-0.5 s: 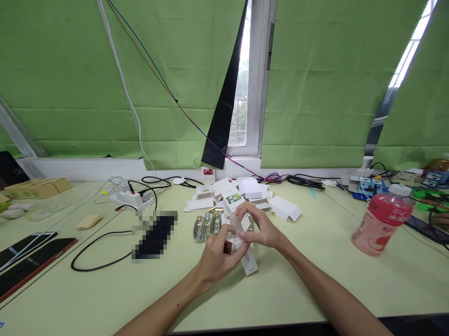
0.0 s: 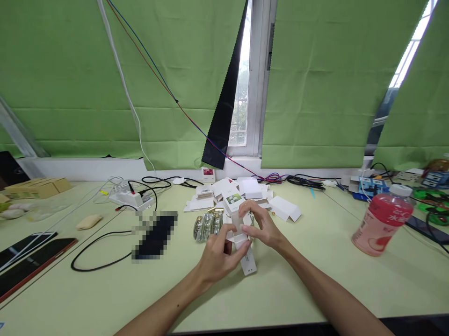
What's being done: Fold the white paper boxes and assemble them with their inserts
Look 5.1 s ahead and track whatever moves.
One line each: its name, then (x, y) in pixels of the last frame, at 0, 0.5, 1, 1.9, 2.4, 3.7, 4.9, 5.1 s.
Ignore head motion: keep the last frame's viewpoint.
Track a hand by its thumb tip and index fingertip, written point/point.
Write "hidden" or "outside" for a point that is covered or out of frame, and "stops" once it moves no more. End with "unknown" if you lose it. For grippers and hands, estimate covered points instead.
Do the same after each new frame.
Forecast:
left hand: (245, 242)/(238, 237) (246, 242)/(239, 239) (246, 243)/(239, 241) (246, 245)/(238, 246) (247, 247)/(240, 246) (245, 246)/(240, 252) (236, 243)/(237, 255) (234, 244)/(237, 256)
right hand: (242, 228)/(243, 220) (240, 231)/(244, 224) (240, 235)/(245, 226) (246, 242)/(241, 226) (247, 244)/(245, 229) (244, 223)/(244, 219) (243, 230)/(238, 228) (241, 232)/(235, 231)

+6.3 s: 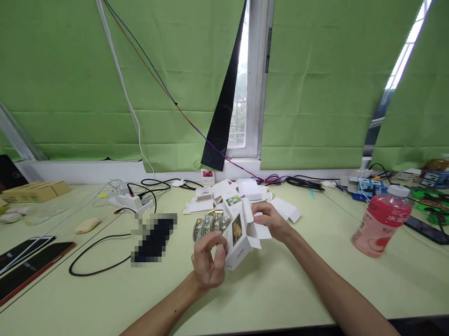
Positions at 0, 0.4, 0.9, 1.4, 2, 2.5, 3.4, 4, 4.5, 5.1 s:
white paper box with yellow-brown picture: (240, 236) (252, 199) (275, 200) (274, 214) (271, 212) (276, 228) (284, 232) (279, 231) (277, 230) (271, 230)
left hand: (219, 248)/(219, 233) (232, 248)/(239, 250) (248, 257)/(255, 255) (249, 261)/(252, 263) (255, 260)/(249, 265) (258, 270)/(250, 276) (260, 270)/(249, 280) (261, 271)/(250, 281) (241, 234)/(238, 240) (166, 239)/(168, 235)
right hand: (252, 220)/(252, 220) (274, 189)/(273, 191) (278, 193)/(283, 200) (279, 210)/(279, 214) (287, 220)/(274, 213) (296, 233)/(284, 233) (280, 221)/(277, 215) (272, 243)/(259, 216) (259, 220)/(253, 211) (264, 205)/(262, 210)

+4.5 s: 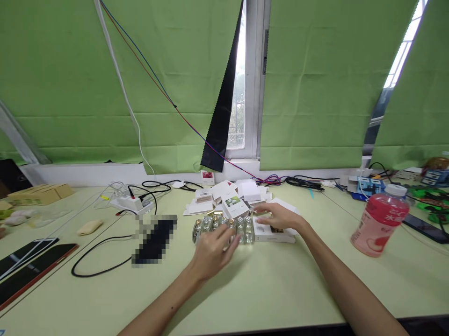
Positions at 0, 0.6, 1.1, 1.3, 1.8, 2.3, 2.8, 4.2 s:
left hand: (238, 235)/(235, 240) (166, 240)/(167, 236) (189, 217)/(189, 219) (205, 205)/(200, 211) (203, 201)/(203, 214) (205, 203)/(208, 215) (219, 225)/(222, 231) (249, 264)/(237, 277)
right hand: (257, 221)/(252, 212) (262, 206)/(260, 210) (263, 205)/(264, 213) (263, 205)/(264, 213) (262, 206)/(263, 215) (249, 213)/(247, 213) (260, 207)/(257, 203) (247, 194)/(251, 185)

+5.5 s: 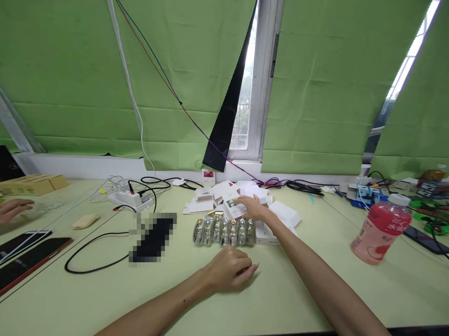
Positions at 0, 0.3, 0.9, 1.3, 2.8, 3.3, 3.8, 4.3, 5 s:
white paper box with green picture: (235, 205) (235, 205) (233, 202) (234, 205) (240, 200) (235, 203) (231, 200) stops
left hand: (254, 265)/(240, 279) (253, 265)/(241, 278) (257, 266)/(260, 263) (257, 266)/(260, 263) (240, 236)/(238, 240) (234, 229)/(232, 211) (233, 225)/(230, 209) (227, 219)/(222, 205) (233, 224)/(228, 208)
right hand: (243, 218)/(232, 204) (243, 216)/(232, 204) (243, 210)/(234, 209) (241, 207)/(233, 206) (251, 211)/(243, 199) (246, 220)/(237, 208) (246, 218)/(240, 204) (252, 212)/(248, 198) (244, 217)/(245, 201)

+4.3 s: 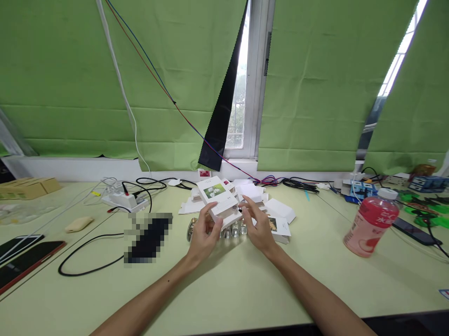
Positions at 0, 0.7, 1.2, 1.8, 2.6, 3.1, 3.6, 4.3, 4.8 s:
white paper box with green picture: (219, 199) (221, 198) (224, 197) (209, 193) (220, 202) (227, 202) stops
left hand: (221, 218)/(216, 204) (227, 223)/(222, 207) (230, 225)/(228, 209) (221, 214)/(211, 201) (221, 213)/(215, 199) (227, 219)/(222, 205) (229, 220)/(225, 205) (227, 218)/(222, 200) (228, 223)/(220, 198)
right hand: (245, 210)/(242, 196) (238, 216)/(239, 200) (240, 212)/(235, 210) (250, 202)/(249, 209) (248, 207)/(244, 209) (246, 208)/(241, 195) (244, 211)/(237, 199) stops

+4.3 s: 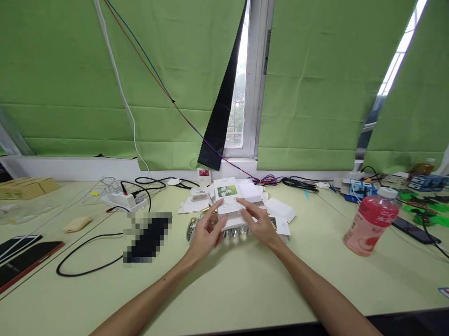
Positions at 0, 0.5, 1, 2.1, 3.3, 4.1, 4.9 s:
right hand: (241, 210)/(235, 200) (241, 210)/(236, 199) (241, 210)/(235, 200) (236, 218)/(233, 202) (235, 218)/(232, 203) (236, 216)/(233, 201) (237, 215)/(234, 199)

